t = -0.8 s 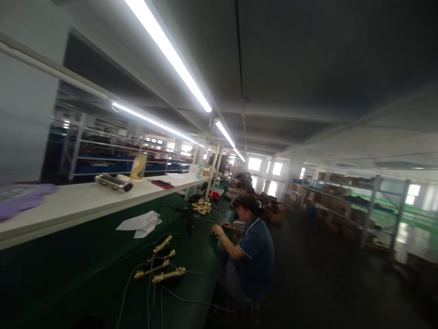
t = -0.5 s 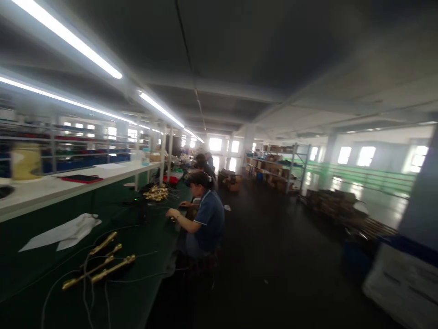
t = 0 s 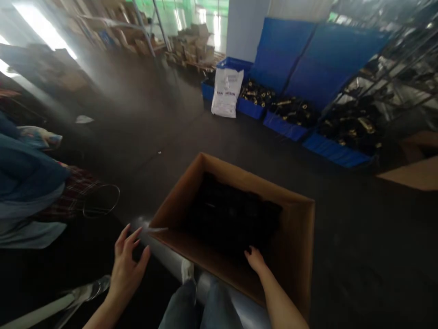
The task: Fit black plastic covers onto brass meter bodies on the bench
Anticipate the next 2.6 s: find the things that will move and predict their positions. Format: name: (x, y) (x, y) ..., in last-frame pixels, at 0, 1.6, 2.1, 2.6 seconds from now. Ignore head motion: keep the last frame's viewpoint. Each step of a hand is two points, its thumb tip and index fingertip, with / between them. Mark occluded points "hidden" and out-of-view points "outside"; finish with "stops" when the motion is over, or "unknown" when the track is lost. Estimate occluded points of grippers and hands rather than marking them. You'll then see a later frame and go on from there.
right hand: (245, 251)/(248, 246) (212, 224)/(221, 226) stops

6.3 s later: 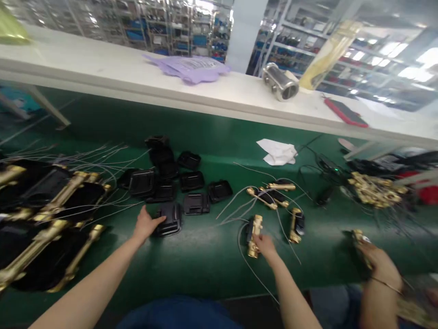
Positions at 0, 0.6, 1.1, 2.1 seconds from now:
brass meter body with wires: (255, 236) (210, 266) (192, 279) (207, 254)
left hand: (164, 215)/(146, 203) (202, 257)/(199, 225) (153, 220)/(154, 223) unknown
right hand: (253, 233)/(256, 242) (208, 262)/(217, 271) (185, 277)/(191, 264) (211, 246)/(212, 240)

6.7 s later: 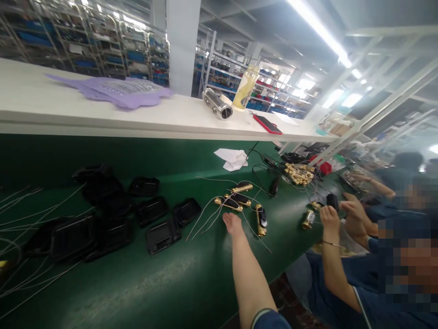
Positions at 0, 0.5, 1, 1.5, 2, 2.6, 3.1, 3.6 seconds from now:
brass meter body with wires: (228, 204) (233, 201) (194, 272) outside (191, 274) (176, 299) (150, 294) (153, 298)
black plastic cover: (73, 238) (73, 238) (73, 238) (73, 238) (73, 238) (63, 261) outside outside
right hand: (268, 214)/(261, 212) (295, 202)/(286, 204) (194, 257)/(180, 268) (135, 321)/(130, 318) (196, 267)/(194, 258) (178, 288)/(180, 279) (133, 295)/(148, 275) (138, 296)/(151, 279)

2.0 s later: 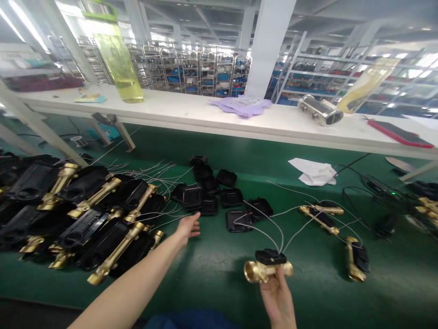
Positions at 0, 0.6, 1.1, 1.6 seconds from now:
brass meter body with wires: (268, 267) (260, 277) (241, 260) (239, 265)
black plastic cover: (192, 196) (197, 209) (195, 275) (197, 289)
left hand: (202, 211)/(199, 216) (197, 202)/(194, 202) (207, 260)/(208, 249) (227, 257)/(225, 264)
right hand: (279, 262)/(273, 255) (270, 267)/(268, 262) (242, 249)/(246, 243) (240, 254)/(244, 248)

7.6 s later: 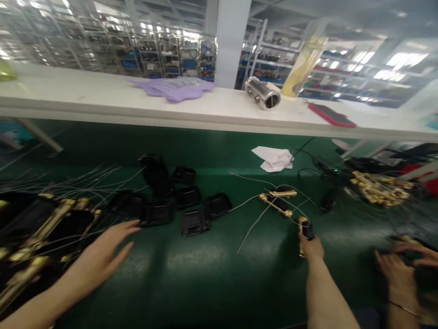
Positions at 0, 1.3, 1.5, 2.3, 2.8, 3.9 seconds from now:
brass meter body with wires: (305, 235) (240, 306) (286, 324) (208, 292) (153, 288) (139, 295)
black plastic cover: (194, 221) (194, 232) (192, 242) (162, 270) (142, 307) (116, 320)
right hand: (299, 231)/(309, 235) (244, 292)/(241, 297) (279, 312)/(282, 311) (205, 287)/(215, 280) (147, 286)/(156, 271) (134, 285)/(141, 275)

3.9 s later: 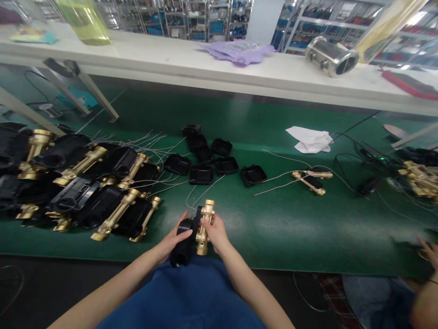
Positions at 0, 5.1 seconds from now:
right hand: (200, 219)/(203, 215) (260, 223)/(259, 221)

